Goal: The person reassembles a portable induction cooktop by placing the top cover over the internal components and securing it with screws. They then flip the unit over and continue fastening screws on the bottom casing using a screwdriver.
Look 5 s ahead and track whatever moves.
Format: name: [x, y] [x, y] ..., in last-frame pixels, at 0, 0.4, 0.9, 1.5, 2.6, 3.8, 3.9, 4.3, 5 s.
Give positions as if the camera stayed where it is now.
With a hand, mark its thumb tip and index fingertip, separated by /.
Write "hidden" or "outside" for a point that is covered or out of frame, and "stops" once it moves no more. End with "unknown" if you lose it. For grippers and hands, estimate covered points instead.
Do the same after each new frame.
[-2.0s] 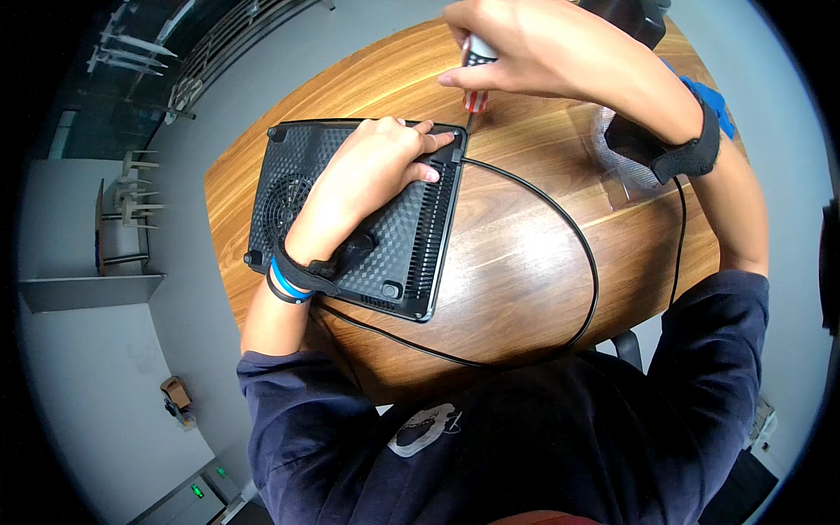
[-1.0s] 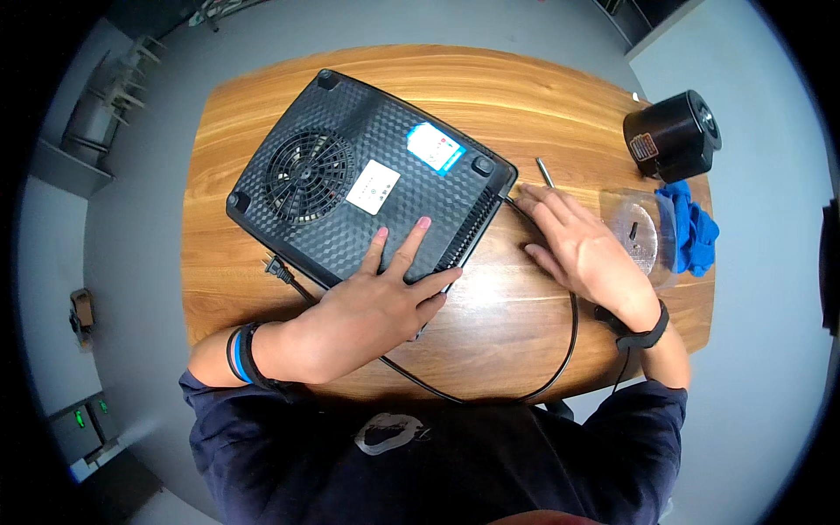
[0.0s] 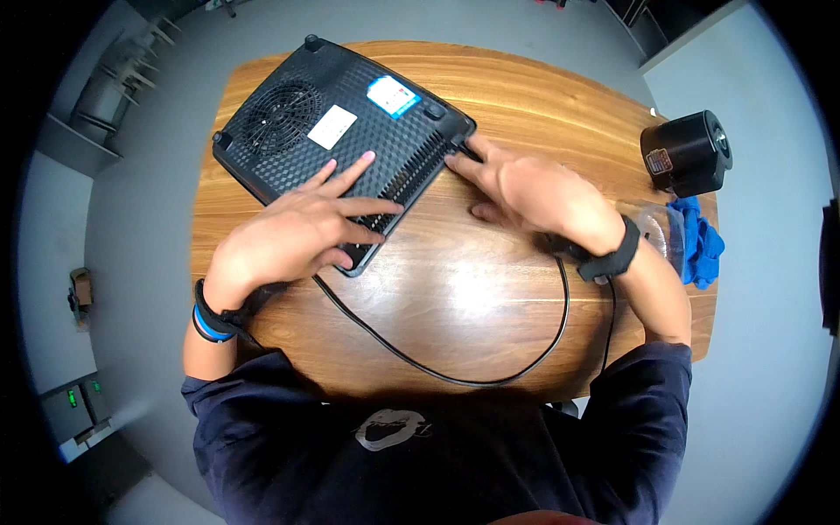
stars-and-stripes screwdriver: [617, 272] [617, 272] [617, 272] [617, 272] [617, 272] [596, 266] [595, 269] [662, 288] [675, 276]
black electric kettle: [684, 155] [684, 155] [684, 155] [684, 155] [684, 167] [618, 172] [619, 174] [630, 180] [617, 193]
clear plastic container: [655, 239] [655, 239] [655, 239] [655, 239] [656, 270] [696, 229] stops
left hand: [340, 271]/[378, 243] [347, 257]/[379, 231] [444, 318]/[479, 284] [515, 304]/[505, 286] [692, 159]/[664, 139] [596, 178]/[566, 152] [594, 183]/[565, 157] [604, 200]/[638, 126] [553, 187]/[617, 154]
right hand: [479, 207]/[452, 158] [490, 219]/[464, 161] [543, 303]/[529, 254] [642, 318]/[649, 279] [639, 321]/[645, 270] [592, 289]/[587, 255] [600, 298]/[588, 263] [664, 310]/[670, 292] [691, 278]/[699, 266]

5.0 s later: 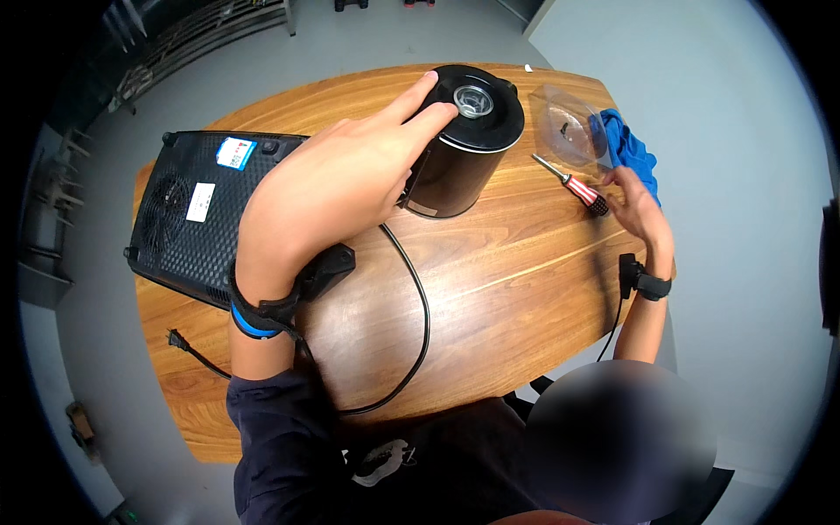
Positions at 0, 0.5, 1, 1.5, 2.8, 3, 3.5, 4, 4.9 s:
blue cloth: [629, 152] [620, 153] [677, 144] [510, 176] [495, 180] [489, 180] [434, 192] [461, 190] [482, 197]
left hand: [393, 168]/[442, 106] [385, 172]/[436, 110] [403, 165]/[408, 79] [426, 161]/[395, 136] [431, 170]/[411, 131] [432, 168]/[411, 133] [437, 171]/[418, 130] [434, 169]/[411, 136] [429, 165]/[403, 139]
right hand: [608, 193]/[611, 178] [624, 168]/[632, 149] [724, 145]/[731, 120] [528, 108]/[484, 85] [481, 91]/[491, 64] [491, 127]/[500, 68] [490, 136]/[477, 92] [507, 134]/[498, 87] [505, 130]/[510, 92]

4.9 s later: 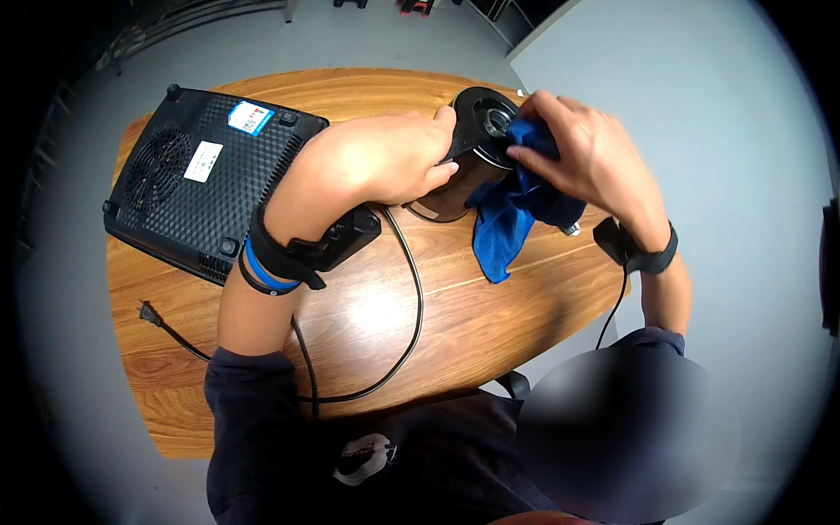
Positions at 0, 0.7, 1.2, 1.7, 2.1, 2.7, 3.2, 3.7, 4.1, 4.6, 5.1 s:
black electric kettle: [470, 154] [461, 155] [471, 153] [453, 155] [461, 154] [462, 152] [455, 149] [476, 128] [486, 146] stops
blue cloth: [520, 197] [508, 191] [516, 202] [498, 172] [507, 162] [507, 180] [504, 177] [494, 198] [523, 212] [502, 227] [514, 220]
left hand: [449, 165]/[425, 137] [451, 163]/[428, 134] [449, 163]/[430, 132] [450, 167]/[426, 135] [446, 170]/[425, 132] [457, 177]/[417, 148] [424, 183]/[419, 165] [431, 207]/[431, 196] [462, 130]/[509, 116] [459, 132]/[514, 112] [480, 160]/[485, 110]
right hand: [520, 146]/[531, 116] [490, 125]/[486, 95] [538, 149]/[535, 122] [488, 150]/[482, 123] [501, 190]/[473, 138] [510, 198]/[500, 141] [495, 134]/[496, 91] [481, 209]/[475, 174] [512, 212]/[527, 172] [480, 229]/[481, 190] [513, 224]/[514, 181]

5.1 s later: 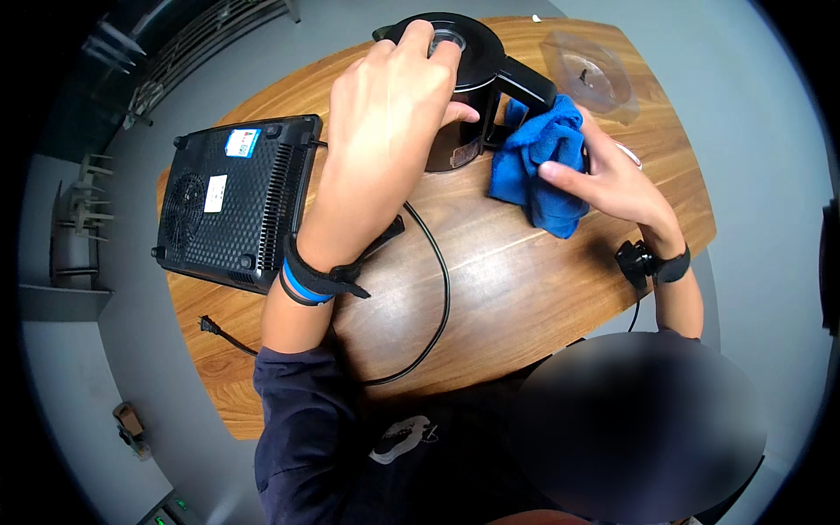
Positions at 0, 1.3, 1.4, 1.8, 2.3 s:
black electric kettle: [462, 89] [451, 87] [454, 88] [431, 97] [444, 86]
blue cloth: [542, 165] [544, 145] [548, 147] [515, 169] [507, 148]
left hand: [467, 106]/[448, 49] [438, 106]/[426, 79] [434, 102]/[424, 77] [414, 110]/[421, 77] [427, 104]/[426, 76]
right hand: [537, 171]/[536, 118] [553, 77]/[556, 46] [554, 93]/[552, 65] [530, 152]/[512, 86] [507, 114]/[519, 69]

